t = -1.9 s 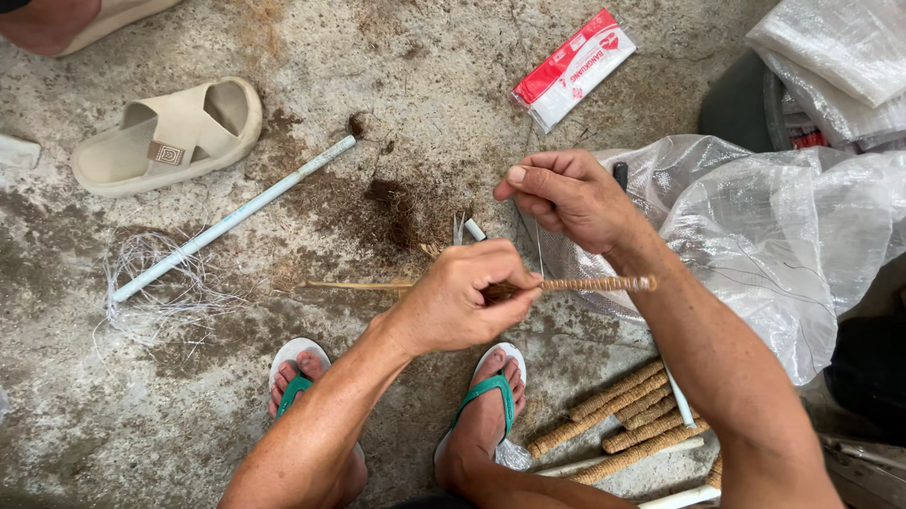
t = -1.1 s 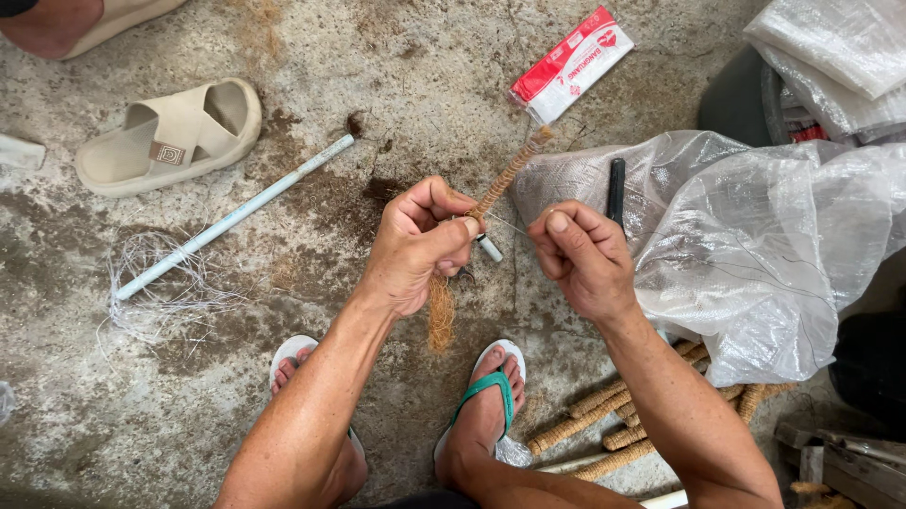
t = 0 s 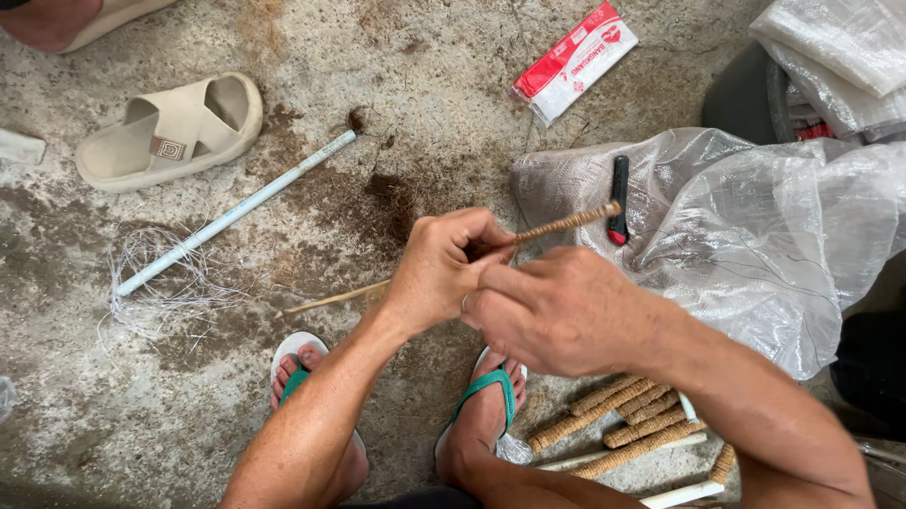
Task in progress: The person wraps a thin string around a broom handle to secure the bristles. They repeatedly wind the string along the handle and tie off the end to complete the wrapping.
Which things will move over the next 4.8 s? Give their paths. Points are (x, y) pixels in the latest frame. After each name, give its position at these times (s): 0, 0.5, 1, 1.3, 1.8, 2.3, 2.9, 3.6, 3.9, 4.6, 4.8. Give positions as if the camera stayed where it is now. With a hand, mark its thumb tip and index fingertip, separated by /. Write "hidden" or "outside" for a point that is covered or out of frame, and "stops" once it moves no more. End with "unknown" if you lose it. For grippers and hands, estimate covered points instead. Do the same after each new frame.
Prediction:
stick wrapped in brown coir fiber: (515, 239) (540, 281) (505, 214) (506, 215) (519, 217) (527, 235) (529, 246) (531, 236) (526, 235) (500, 190) (488, 179)
thin white string: (523, 246) (537, 256) hidden hidden hidden hidden hidden hidden hidden (514, 211) (506, 207)
left hand: (514, 255)/(506, 248) (533, 290)/(516, 291) (503, 229)/(482, 235) (503, 226)/(487, 231) (491, 211)/(505, 198) (502, 240)/(518, 232) (505, 264)/(532, 259) (525, 251)/(531, 247) (515, 240)/(530, 226) (494, 214)/(506, 223) (484, 195)/(498, 202)
right hand: (495, 339)/(491, 313) (516, 193)/(514, 219) (536, 200)/(513, 206) (513, 217)/(505, 202) (528, 221)/(527, 213) (529, 246)/(527, 231) (533, 259)/(529, 231) (537, 245)/(533, 225) (537, 238)/(533, 218) (569, 219)/(537, 220) (545, 257)/(526, 252)

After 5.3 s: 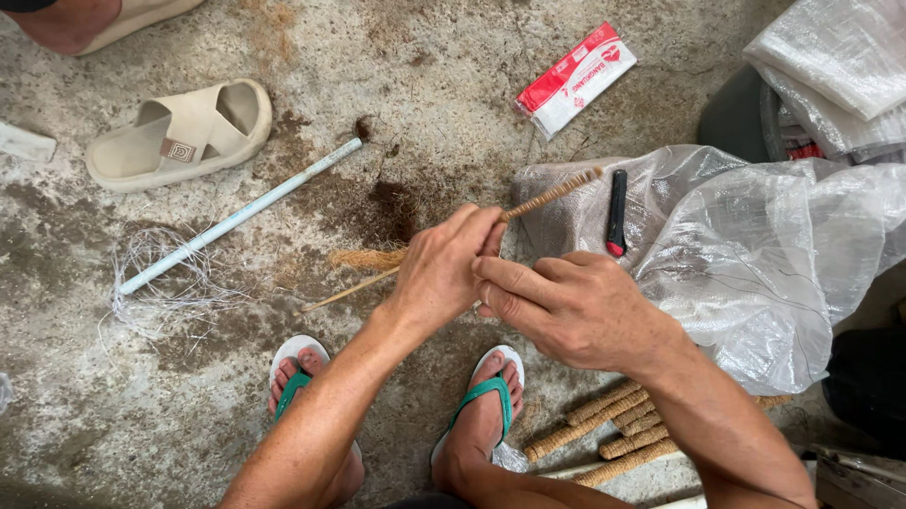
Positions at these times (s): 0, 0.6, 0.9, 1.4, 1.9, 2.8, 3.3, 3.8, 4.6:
stick wrapped in brown coir fiber: (505, 216) (546, 268) (535, 250) (497, 202) (467, 179) (549, 270) (520, 228) (460, 180) (473, 186)
thin white string: (522, 225) (535, 237) (528, 227) (508, 221) (498, 216) (540, 243) (524, 236) (509, 229) (499, 225)
left hand: (503, 234)/(494, 222) (537, 282)/(535, 267) (527, 266)/(523, 264) (494, 216)/(499, 198) (470, 197)/(481, 190) (544, 286)/(529, 278) (510, 250)/(502, 245) (460, 195)/(450, 193) (476, 203)/(478, 177)
right hand: (495, 314)/(498, 291) (529, 203)/(521, 213) (538, 184)/(520, 203) (525, 236)/(523, 233) (527, 256)/(515, 246) (548, 193)/(521, 204) (537, 206)/(535, 204) (553, 284)/(544, 270) (554, 279)/(539, 288)

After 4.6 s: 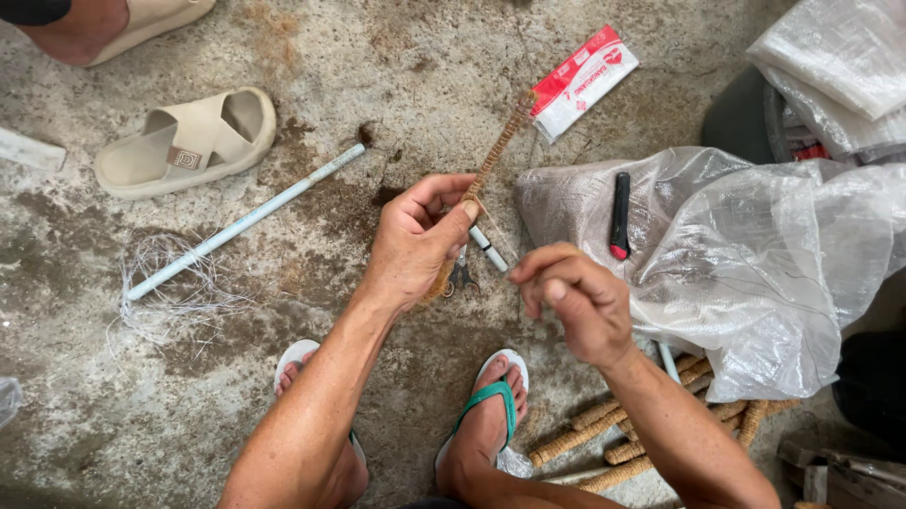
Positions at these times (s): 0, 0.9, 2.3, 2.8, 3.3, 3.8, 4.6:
stick wrapped in brown coir fiber: (471, 194) (480, 186) (479, 181) (518, 241) (553, 290) (528, 245) (516, 217)
thin white string: (497, 232) (529, 228) (529, 197) (535, 217) (543, 241) (535, 235) (525, 226)
left hand: (474, 210)/(476, 185) (479, 201)/(482, 185) (474, 196)/(475, 193) (514, 251)/(519, 224) (537, 302)/(554, 289) (511, 259)/(527, 236) (498, 238)/(505, 230)
right hand: (551, 285)/(536, 294) (598, 272)/(576, 279) (593, 221)/(578, 230) (526, 274)/(536, 270) (546, 201)/(544, 197) (545, 234)/(531, 233) (534, 249)/(541, 242)

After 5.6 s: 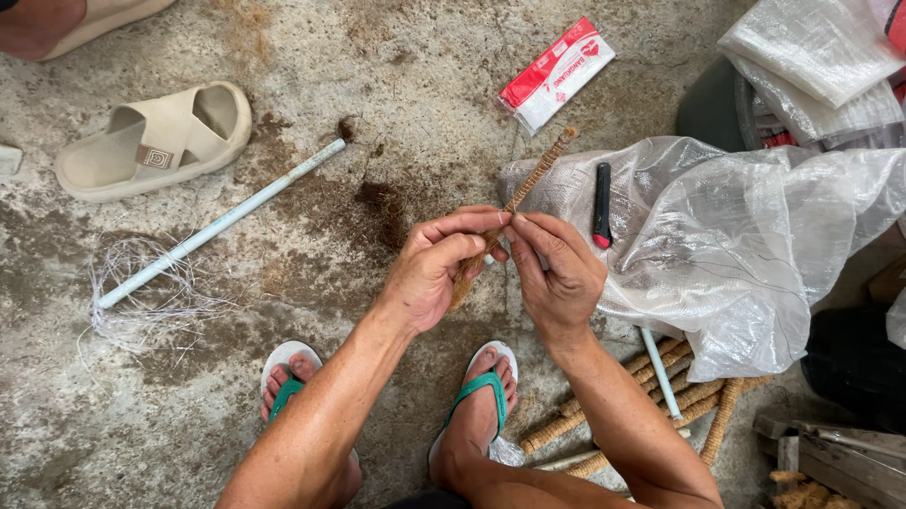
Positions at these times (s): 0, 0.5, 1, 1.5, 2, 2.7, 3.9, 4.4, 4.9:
stick wrapped in brown coir fiber: (510, 208) (510, 202) (503, 205) (502, 209) (504, 212) (503, 198) (494, 165) (480, 157) (479, 172)
thin white string: (510, 218) (510, 215) (503, 220) (502, 219) (505, 217) (503, 204) (490, 181) (485, 160) (484, 172)
left hand: (479, 245)/(499, 223) (486, 241)/(506, 218) (496, 233)/(502, 219) (499, 229)/(502, 201) (500, 230)/(506, 206) (496, 219)/(499, 192) (491, 198)/(493, 157) (475, 185)/(482, 139) (467, 204)/(473, 157)
right hand: (512, 232)/(518, 218) (512, 226)/(517, 212) (508, 227)/(516, 217) (513, 227)/(515, 213) (512, 227)/(507, 225) (516, 217)/(517, 204) (508, 196)/(523, 185) (520, 177)/(509, 173) (501, 193)/(508, 173)

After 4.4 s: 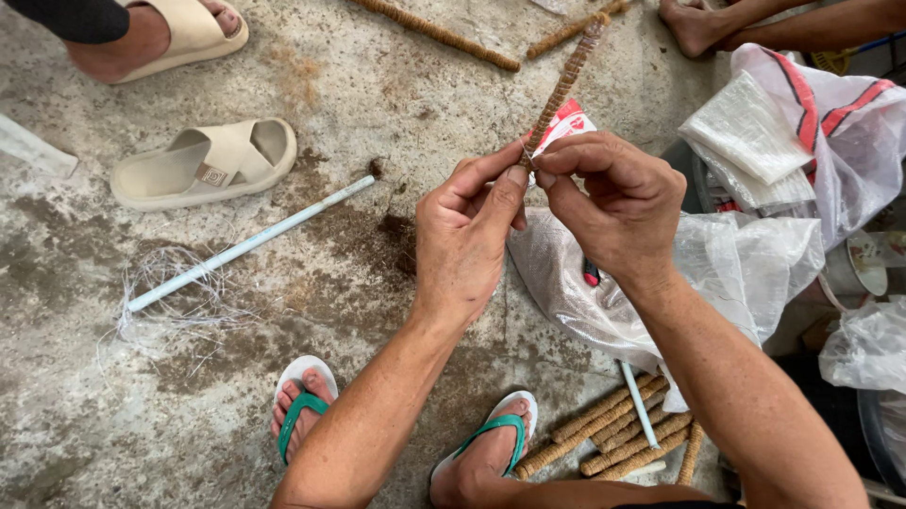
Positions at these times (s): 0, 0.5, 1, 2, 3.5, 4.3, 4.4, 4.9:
stick wrapped in brown coir fiber: (527, 158) (528, 166) (528, 171) (534, 171) (513, 160) (533, 174) (534, 179) (533, 190)
thin white string: (529, 161) (529, 169) (529, 174) (537, 169) (533, 193) (536, 184) hidden hidden
left hand: (523, 176)/(528, 146) (520, 186)/(528, 153) (523, 188)/(532, 152) (525, 192)/(532, 156) (503, 175)/(511, 145) (516, 188)/(528, 173) (519, 193)/(531, 180) (519, 198)/(532, 187)
right hand: (552, 176)/(549, 168) (539, 185)/(547, 169) (539, 177)/(543, 167) (546, 185)/(554, 172) (558, 228)/(570, 219) (544, 193)/(555, 198) (532, 215)/(551, 228) (519, 240)/(542, 245)

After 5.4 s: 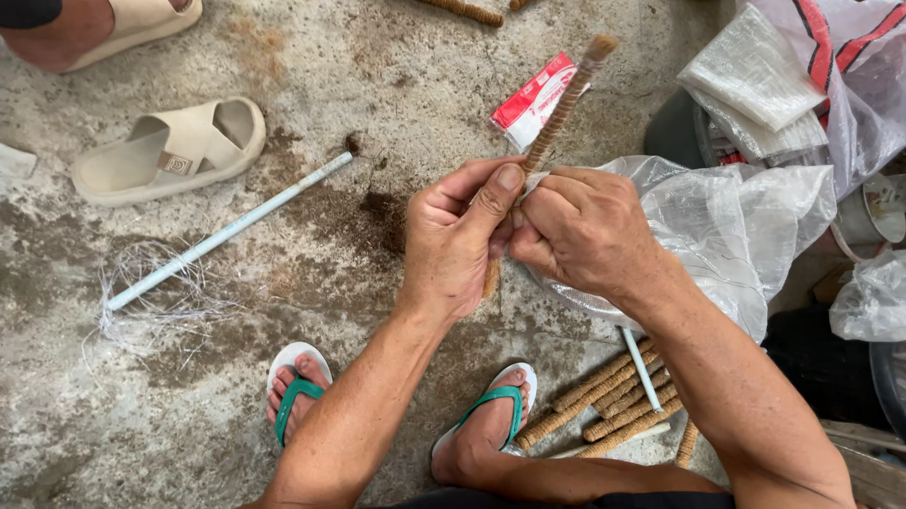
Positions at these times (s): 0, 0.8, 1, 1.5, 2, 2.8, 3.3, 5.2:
stick wrapped in brown coir fiber: (528, 165) (492, 144) (497, 143) (495, 73) (475, 71) (448, 69) (418, 55) (310, 195)
left hand: (507, 180)/(524, 166) (482, 155)/(496, 132) (487, 159)/(498, 125) (483, 104)/(493, 67) (490, 65)/(503, 66) (437, 88)/(451, 56) (405, 69)/(416, 50) (298, 198)/(297, 202)
right hand: (514, 231)/(546, 228) (510, 209)/(500, 187) (514, 192)/(497, 185) (526, 179)/(512, 171) (359, 335)/(372, 329) (266, 311)/(257, 293) (309, 319)/(298, 308) outside/(904, 165)

